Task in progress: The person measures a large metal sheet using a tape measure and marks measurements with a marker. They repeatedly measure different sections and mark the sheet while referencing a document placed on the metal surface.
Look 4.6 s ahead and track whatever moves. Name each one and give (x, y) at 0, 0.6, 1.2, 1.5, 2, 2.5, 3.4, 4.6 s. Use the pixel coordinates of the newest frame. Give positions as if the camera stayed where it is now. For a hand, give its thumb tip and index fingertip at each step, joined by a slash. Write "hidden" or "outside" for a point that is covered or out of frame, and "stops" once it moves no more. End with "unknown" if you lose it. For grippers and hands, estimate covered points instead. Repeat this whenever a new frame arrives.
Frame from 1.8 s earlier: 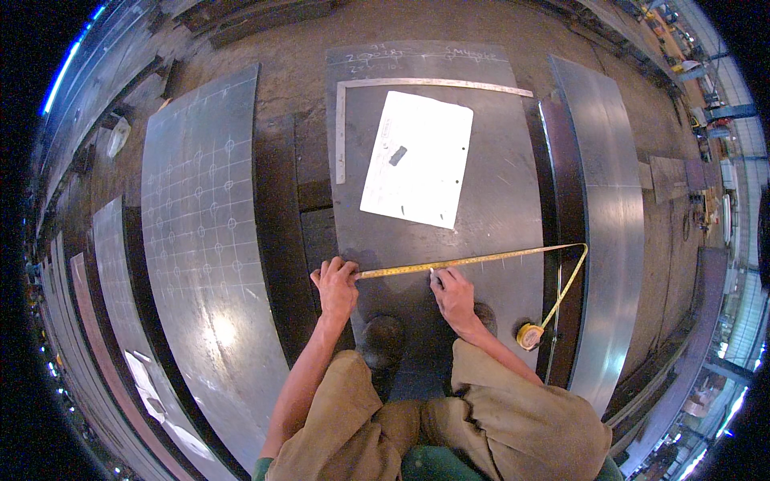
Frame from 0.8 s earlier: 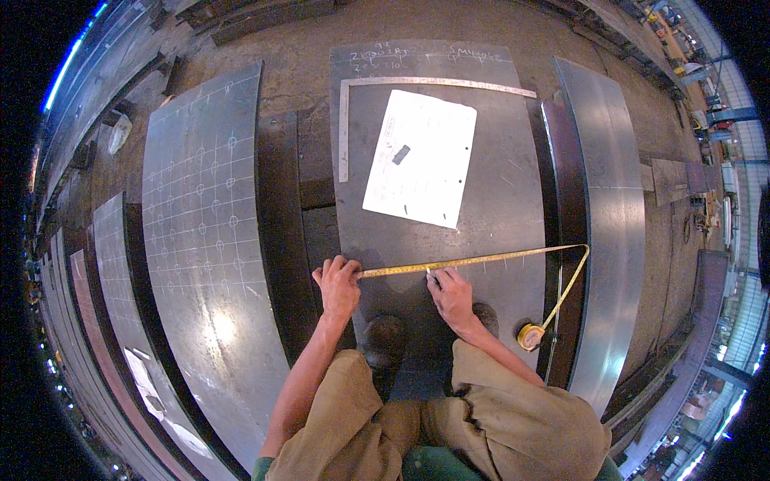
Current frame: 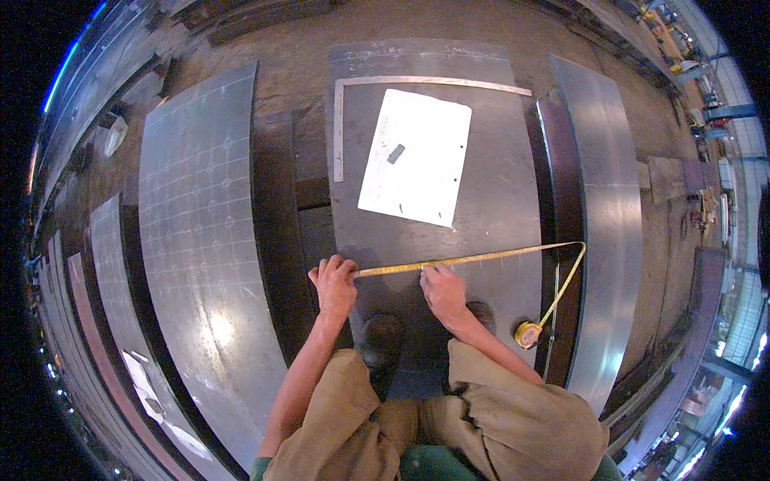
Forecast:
white chalk marker: (423, 271) (430, 326) (500, 253) (499, 255) hidden hidden hidden hidden
right hand: (423, 277)/(427, 275) (431, 338)/(434, 328) (496, 256)/(502, 247) (498, 258)/(500, 245) (506, 253)/(507, 249) stops

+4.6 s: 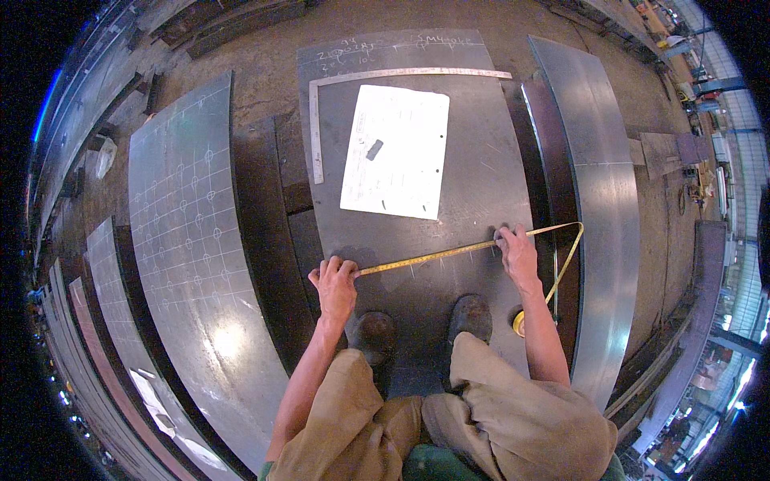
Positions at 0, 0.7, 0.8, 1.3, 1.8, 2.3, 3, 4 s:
left hand: (354, 272)/(354, 268) (347, 273)/(347, 269) (344, 274)/(343, 269) stops
right hand: (501, 240)/(501, 235) (497, 243)/(498, 236) (493, 243)/(494, 236) (486, 246)/(485, 237) (488, 246)/(487, 238) (488, 246)/(487, 237) (490, 244)/(489, 237) (485, 249)/(483, 238)

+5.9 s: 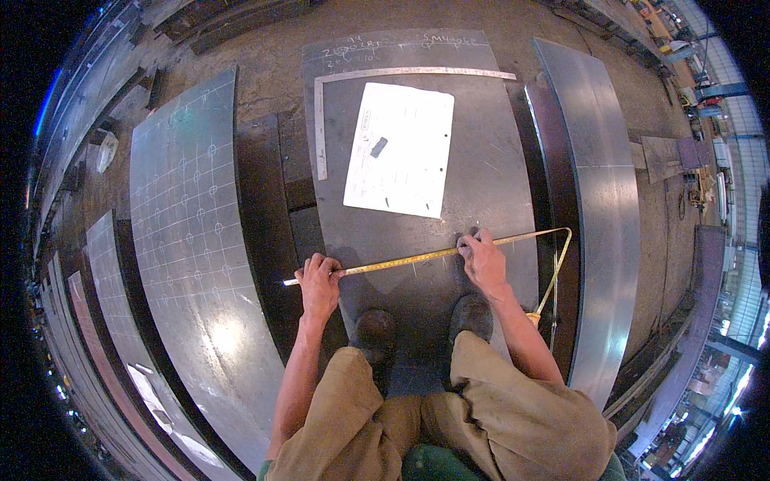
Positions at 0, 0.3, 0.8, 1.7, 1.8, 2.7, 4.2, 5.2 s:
yellow tape measure: (438, 254) (438, 254) (438, 254) (443, 254) (447, 252) (458, 251) stops
right hand: (463, 255)/(463, 242) (464, 253)/(463, 241) (462, 251)/(463, 243) (468, 252)/(469, 241) (476, 252)/(475, 239) (491, 245)/(493, 234) stops

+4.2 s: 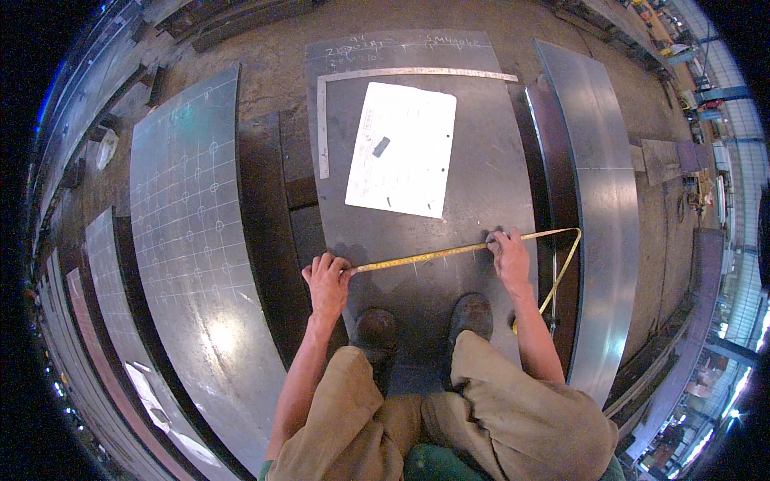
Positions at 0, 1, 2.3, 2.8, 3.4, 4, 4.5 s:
right hand: (495, 247)/(492, 235) (494, 244)/(496, 237) (422, 274)/(426, 269) (414, 274)/(418, 271) (418, 273)/(423, 271) (416, 271)/(421, 269) (411, 272)/(417, 269)

